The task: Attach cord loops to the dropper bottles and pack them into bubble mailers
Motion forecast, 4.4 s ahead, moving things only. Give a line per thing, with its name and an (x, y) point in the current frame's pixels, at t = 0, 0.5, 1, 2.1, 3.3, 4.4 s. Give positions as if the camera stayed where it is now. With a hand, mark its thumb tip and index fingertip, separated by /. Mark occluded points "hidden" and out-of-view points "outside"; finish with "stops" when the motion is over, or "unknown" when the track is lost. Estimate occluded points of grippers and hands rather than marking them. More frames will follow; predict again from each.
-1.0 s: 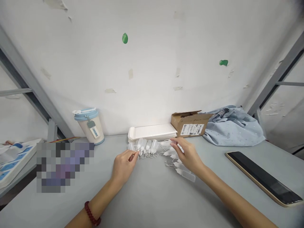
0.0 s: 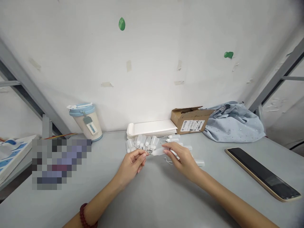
clear dropper bottle with white cap: (159, 151) (158, 152) (158, 152) (159, 151) (146, 141) (146, 139)
left hand: (148, 152)/(149, 156) (149, 153)/(149, 158) (148, 153)/(148, 158) (148, 156)/(148, 157) (141, 152)/(140, 158) (147, 159)/(145, 166)
right hand: (166, 150)/(162, 148) (166, 151)/(161, 149) (167, 152)/(161, 149) (166, 152)/(162, 149) (175, 138)/(172, 132) (169, 151)/(167, 148)

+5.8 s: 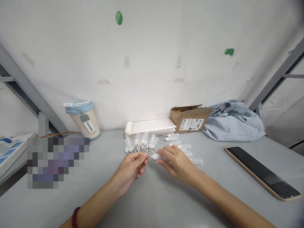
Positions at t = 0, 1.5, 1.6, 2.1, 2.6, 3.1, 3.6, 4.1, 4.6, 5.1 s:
clear dropper bottle with white cap: (159, 156) (156, 162) (156, 160) (158, 159) (145, 140) stops
left hand: (147, 153)/(146, 162) (150, 158)/(148, 169) (147, 156)/(147, 164) (150, 158)/(149, 165) (144, 149)/(142, 157) (143, 150)/(141, 158) (142, 166)/(144, 171) stops
right hand: (157, 161)/(157, 157) (157, 165)/(155, 167) (157, 163)/(154, 163) (158, 160)/(155, 160) (170, 143)/(166, 136) (175, 139)/(170, 138) (175, 140)/(170, 140) stops

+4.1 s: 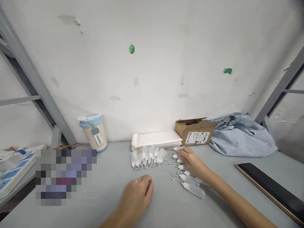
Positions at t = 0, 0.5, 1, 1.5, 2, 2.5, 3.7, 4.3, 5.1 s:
clear dropper bottle with white cap: (178, 155) (178, 155) (178, 155) (178, 152) (167, 169) (164, 175) (163, 176) (163, 182) (164, 183)
left hand: (149, 182)/(151, 186) (149, 182)/(151, 186) (149, 183)/(152, 186) (150, 183)/(152, 186) (152, 172)/(154, 172) (152, 179)/(157, 179) (152, 179)/(158, 179) (154, 187)/(160, 192) (155, 184)/(156, 190)
right hand: (181, 155)/(174, 153) (180, 155)/(173, 153) (181, 154)/(174, 152) (181, 152)/(175, 150) (173, 170)/(164, 166) (169, 177)/(161, 172) (170, 176)/(161, 173) (169, 183)/(161, 185) (168, 184)/(163, 188)

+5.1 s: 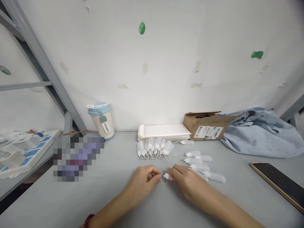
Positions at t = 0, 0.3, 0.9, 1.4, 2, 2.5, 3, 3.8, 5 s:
clear dropper bottle with white cap: (170, 175) (171, 175) (171, 173) (170, 176) (171, 170) (170, 176) (142, 138) (142, 150) (140, 148)
left hand: (162, 175)/(162, 181) (162, 177)/(162, 183) (160, 178)/(162, 179) (159, 177)/(161, 183) (160, 176)/(162, 170) (161, 178)/(161, 185) (141, 150)/(138, 156) (147, 157)/(142, 151) (147, 154)/(141, 138)
right hand: (174, 177)/(169, 180) (176, 176)/(168, 178) (175, 175)/(169, 176) (178, 178)/(167, 179) (175, 173)/(167, 169) (173, 177)/(167, 176) (183, 151)/(182, 142) (188, 146)/(185, 145) (188, 146)/(186, 144)

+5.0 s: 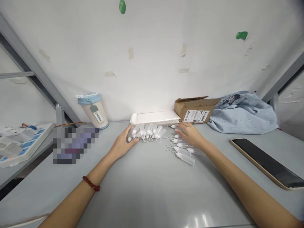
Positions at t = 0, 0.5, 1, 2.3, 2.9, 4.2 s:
clear dropper bottle with white cap: (177, 127) (176, 129) (176, 129) (160, 139) (161, 138) (158, 140)
left hand: (138, 138)/(132, 125) (138, 141)/(133, 125) (138, 140)/(132, 126) (146, 143)/(147, 149) (148, 145)/(150, 148) (148, 146)/(151, 149)
right hand: (176, 129)/(175, 128) (179, 129)/(176, 130) (181, 128)/(176, 128) (168, 135)/(161, 135) (169, 135)/(162, 135) (166, 139)/(160, 137)

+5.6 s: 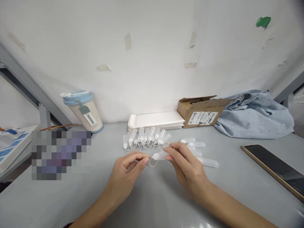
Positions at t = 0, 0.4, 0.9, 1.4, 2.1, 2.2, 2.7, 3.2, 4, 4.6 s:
clear dropper bottle with white cap: (161, 155) (164, 160) (164, 156) (163, 159) (161, 158) (161, 159) (162, 157) (132, 136) (131, 140) (132, 138)
clear dropper bottle with white cap: (188, 141) (188, 141) (188, 141) (188, 141) (188, 141) (188, 141) (188, 141) (188, 141) (185, 140) (175, 136)
left hand: (149, 158)/(152, 162) (153, 163)/(157, 168) (153, 160)/(154, 166) (153, 163)/(153, 172) (150, 161)/(149, 168) (150, 161)/(150, 168) (150, 160)/(150, 166) (124, 141)/(124, 145) (133, 148)/(127, 156) (145, 154)/(143, 155)
right hand: (172, 155)/(163, 151) (175, 158)/(164, 154) (176, 154)/(165, 149) (174, 159)/(163, 153) (169, 159)/(158, 157) (168, 157)/(160, 158) (168, 154)/(161, 153) (191, 131)/(187, 132) (190, 139)/(185, 138) (179, 138)/(174, 135)

